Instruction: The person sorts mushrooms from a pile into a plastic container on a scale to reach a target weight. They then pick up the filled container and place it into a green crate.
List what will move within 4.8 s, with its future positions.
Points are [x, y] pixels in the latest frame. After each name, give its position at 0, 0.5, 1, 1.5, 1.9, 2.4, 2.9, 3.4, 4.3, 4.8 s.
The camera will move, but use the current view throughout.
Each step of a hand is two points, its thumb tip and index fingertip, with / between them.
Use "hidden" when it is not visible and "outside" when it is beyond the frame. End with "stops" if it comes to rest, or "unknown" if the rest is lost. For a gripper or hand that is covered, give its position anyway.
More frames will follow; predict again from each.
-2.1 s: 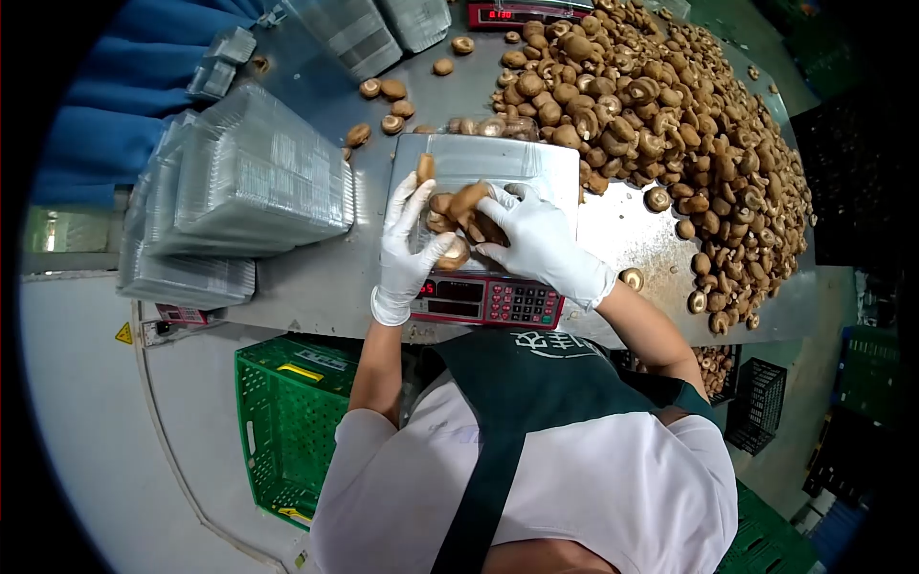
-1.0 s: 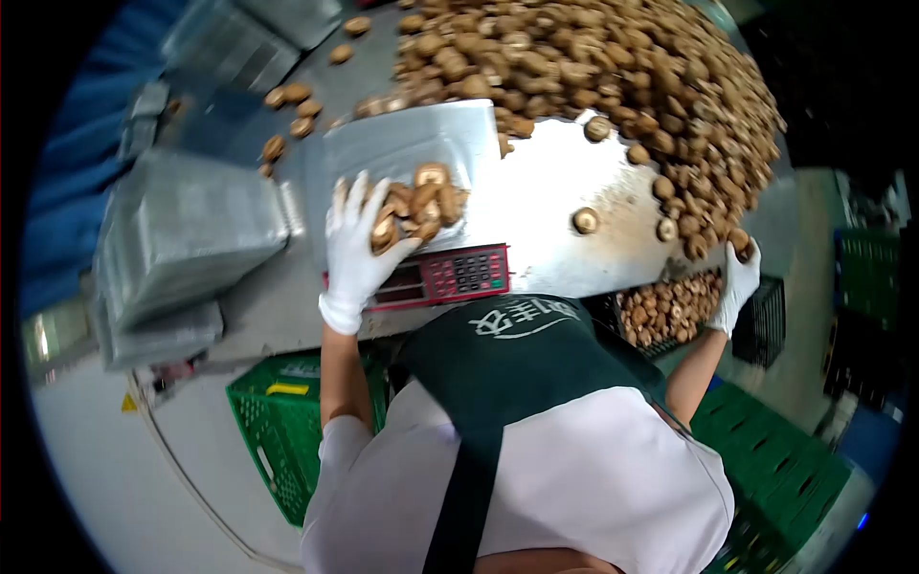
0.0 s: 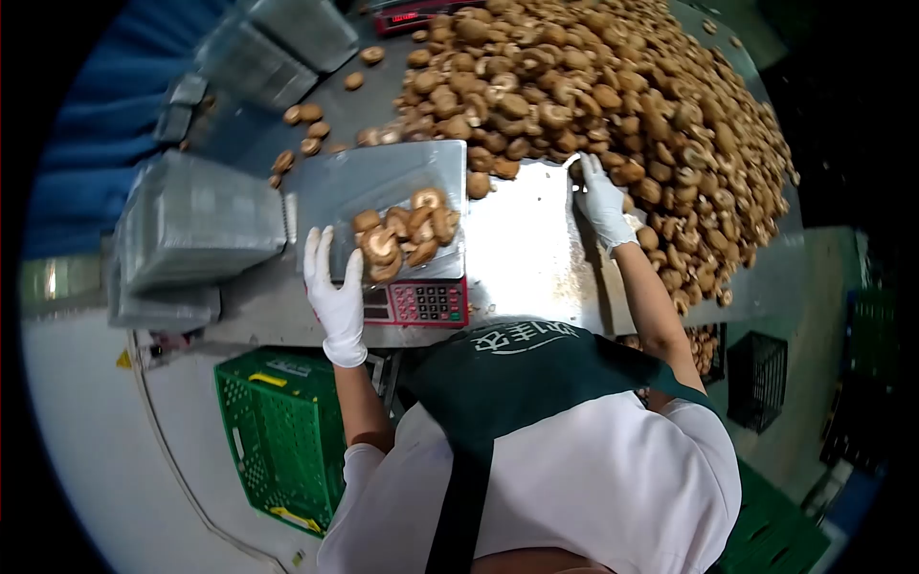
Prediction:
clear plastic clamshell container: [404, 235] [404, 235] [404, 235] [404, 235] [404, 235] [404, 235] [404, 235] [404, 235] [414, 225] [422, 223]
large round brown mushroom: [579, 171] [446, 184] [397, 206] stops
round brown mushroom: hidden hidden [496, 150] [453, 153] hidden hidden hidden hidden hidden hidden
small brown mushroom: hidden hidden hidden [447, 172] [429, 193] stops
left hand: [356, 255]/[331, 230] [356, 243]/[331, 219] [313, 240]/[293, 222] [289, 243]/[272, 229] [293, 244]/[276, 229] [289, 233]/[271, 219] [287, 239]/[268, 223] [316, 209]/[298, 191] [364, 266]/[351, 241] [364, 284]/[365, 281]
right hand: [581, 185]/[582, 158] [447, 197]/[444, 166] [479, 109]/[463, 120] [443, 162]/[450, 126] [492, 140]/[486, 76] unknown

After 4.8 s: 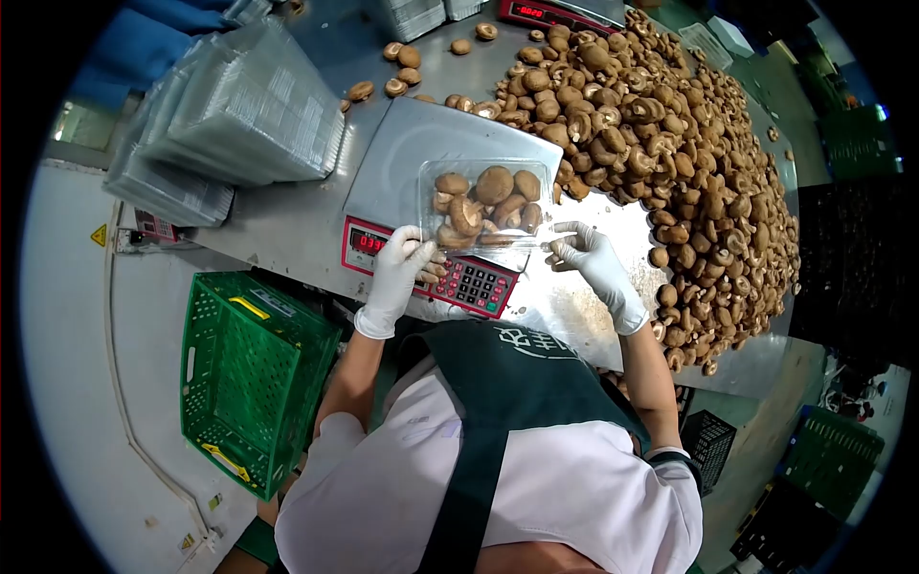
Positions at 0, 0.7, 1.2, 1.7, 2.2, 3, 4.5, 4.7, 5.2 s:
clear plastic clamshell container: [485, 207] [469, 287] [419, 326] [272, 349] [247, 310] hidden hidden hidden hidden
clear plastic clamshell container: hidden hidden hidden hidden hidden [219, 101] [432, 176] [453, 188] [462, 186]
left hand: [430, 243]/[428, 240] [415, 268]/[405, 241] [362, 318]/[334, 276] [248, 374]/[248, 351] [244, 314]/[241, 317] [229, 103]/[221, 97] [403, 218]/[419, 206] [436, 227]/[450, 203] [711, 252]/[740, 199]
right hand: [553, 239]/[551, 231] [542, 264]/[536, 253] [454, 302]/[452, 291] [359, 352]/[349, 346] [392, 329]/[386, 324] [428, 325]/[425, 316] [594, 324]/[589, 316] [685, 297]/[687, 289] [754, 229]/[770, 232]

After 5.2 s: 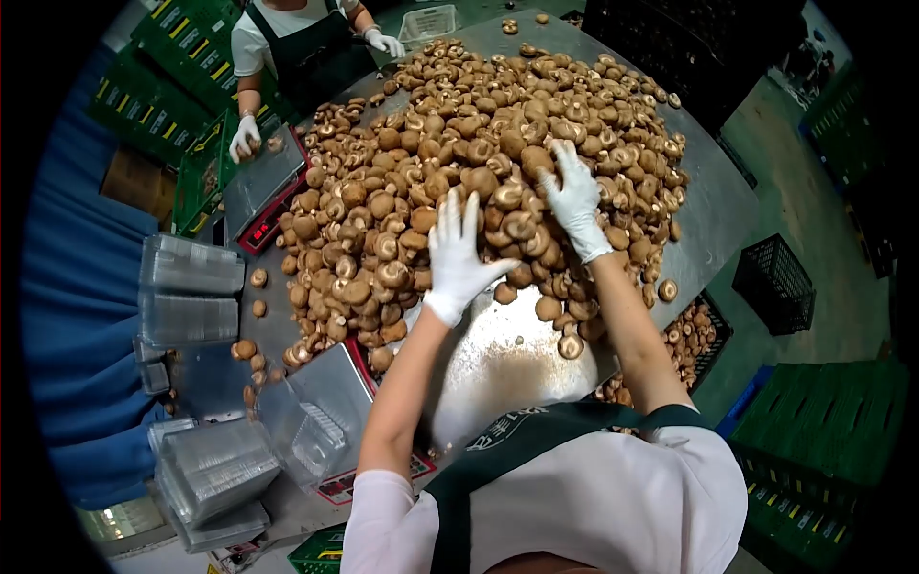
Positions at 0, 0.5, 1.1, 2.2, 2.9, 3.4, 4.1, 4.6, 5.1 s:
left hand: [510, 261]/[467, 194] [465, 191]/[447, 155] [472, 322]/[447, 294] [452, 393]/[418, 379] [434, 416]/[420, 399] [440, 417]/[402, 408] [405, 389]/[400, 375] [459, 424]/[444, 407] [451, 414]/[431, 402]
right hand: [532, 172]/[555, 141] [491, 168]/[500, 142] [441, 286]/[430, 251] [514, 360]/[499, 341] [487, 374]/[477, 358] [422, 395]/[415, 383] [535, 354]/[530, 357] [430, 387]/[422, 375] [462, 360]/[460, 355]

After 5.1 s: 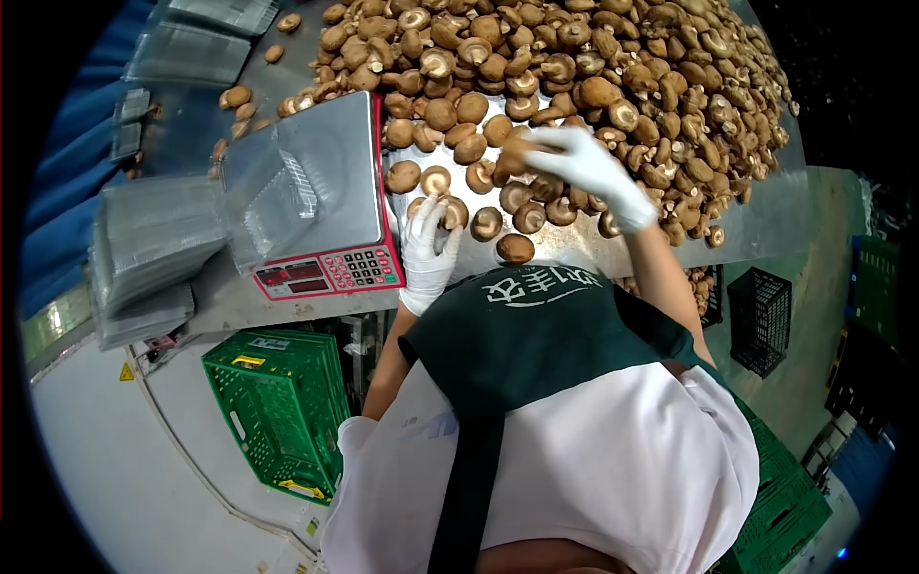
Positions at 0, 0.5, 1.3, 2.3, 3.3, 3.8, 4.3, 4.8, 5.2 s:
left hand: [459, 227]/[443, 202] [528, 203]/[529, 155] [474, 224]/[460, 184] [490, 252]/[479, 192] [462, 220]/[436, 174] [471, 240]/[437, 188] [470, 238]/[444, 184] [490, 231]/[460, 162] [489, 229]/[456, 155]
right hand: [524, 160]/[516, 157] [700, 261]/[706, 253] [559, 223]/[561, 191] [587, 231]/[592, 205] [678, 288]/[684, 277] [586, 239]/[606, 210] [626, 226]/[595, 226] [630, 288]/[656, 259] [541, 233]/[565, 164]

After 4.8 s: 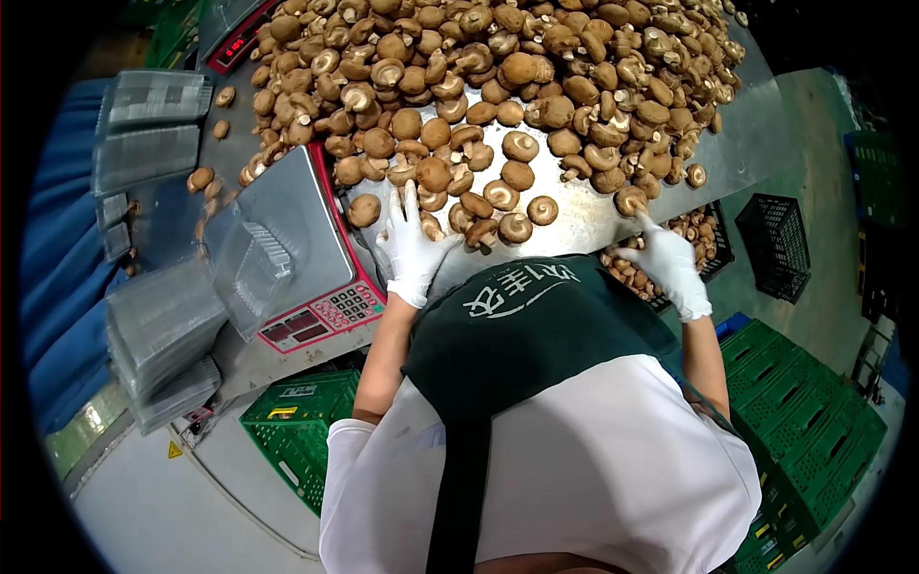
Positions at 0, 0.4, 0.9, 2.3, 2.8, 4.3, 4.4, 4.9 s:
handful of brown mushrooms: hidden [451, 187] [451, 187] [454, 183] [449, 190] [210, 269] [219, 271] [244, 270]
left hand: [457, 238]/[407, 183] [455, 237]/[399, 178] [454, 236]/[401, 180] [444, 217]/[396, 156] [453, 227]/[407, 164] [242, 310]/[185, 264] [245, 307]/[201, 266] [227, 304]/[209, 284]
right hand: [613, 256]/[634, 218] [507, 225]/[508, 151] [507, 203]/[491, 158] [506, 213]/[513, 135] [481, 211]/[472, 146] [248, 273]/[205, 242] [254, 277]/[218, 255] [294, 272]/[277, 240]

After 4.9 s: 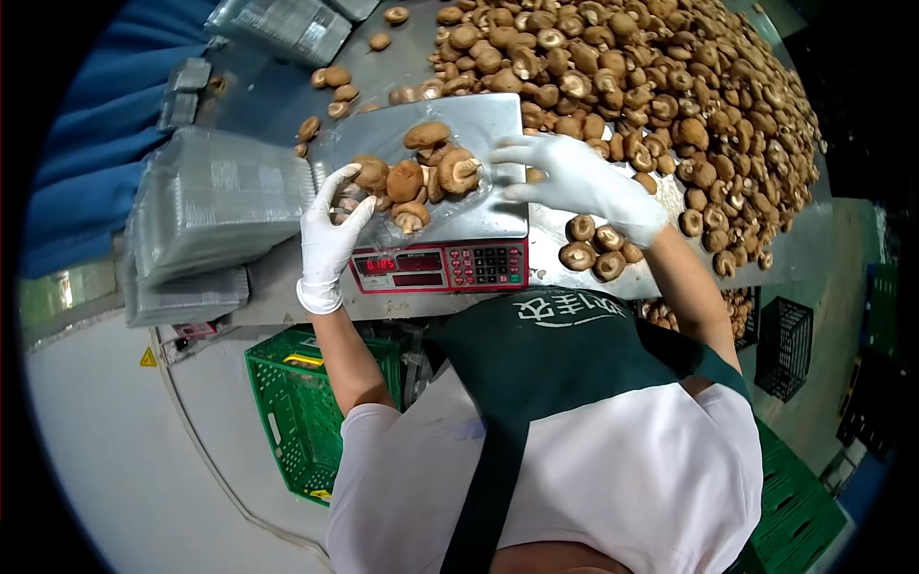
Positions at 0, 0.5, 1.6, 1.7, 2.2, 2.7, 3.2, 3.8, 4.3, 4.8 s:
left hand: [373, 201]/[358, 167] [330, 215]/[318, 198] [387, 215]/[368, 190] [388, 210]/[369, 183] [386, 176]/[365, 158] [409, 210]/[389, 175] [381, 167]/[364, 149] [371, 165]/[385, 159] [458, 194]/[441, 140] [444, 187]/[433, 134]
right hand: [508, 199]/[494, 161] [606, 271]/[609, 233] [441, 187]/[436, 141] [440, 196]/[436, 160] [441, 141]/[435, 118] [413, 140]/[399, 108] [403, 121]/[404, 89] [401, 155]/[392, 129] [632, 199]/[631, 184] [680, 251]/[688, 235]

